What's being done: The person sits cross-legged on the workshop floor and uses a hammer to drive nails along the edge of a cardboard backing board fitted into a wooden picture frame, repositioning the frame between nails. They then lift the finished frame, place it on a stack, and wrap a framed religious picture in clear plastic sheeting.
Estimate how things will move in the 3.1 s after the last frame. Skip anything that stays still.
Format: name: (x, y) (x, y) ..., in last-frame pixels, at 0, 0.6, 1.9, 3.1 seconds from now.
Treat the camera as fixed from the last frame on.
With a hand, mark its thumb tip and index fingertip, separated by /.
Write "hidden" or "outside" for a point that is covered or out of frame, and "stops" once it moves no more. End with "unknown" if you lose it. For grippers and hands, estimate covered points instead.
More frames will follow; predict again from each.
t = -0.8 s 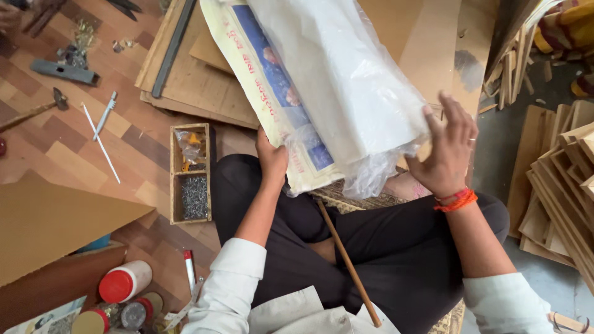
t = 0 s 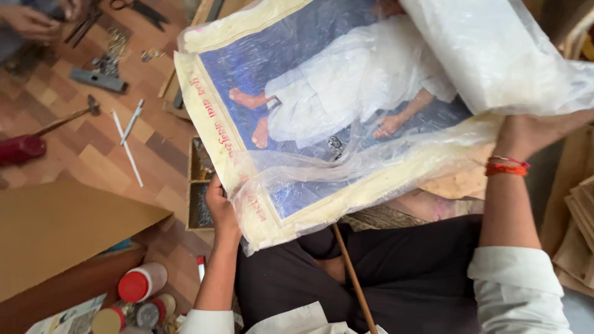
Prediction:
religious poster in clear plastic sheeting: (371, 97) (362, 91) (298, 122) (352, 133)
left hand: (249, 181)/(240, 168) (234, 201)/(225, 184) (134, 200)/(139, 192) (166, 176)/(164, 167)
right hand: (524, 83)/outside (531, 80)/(521, 73) (567, 109)/outside unknown

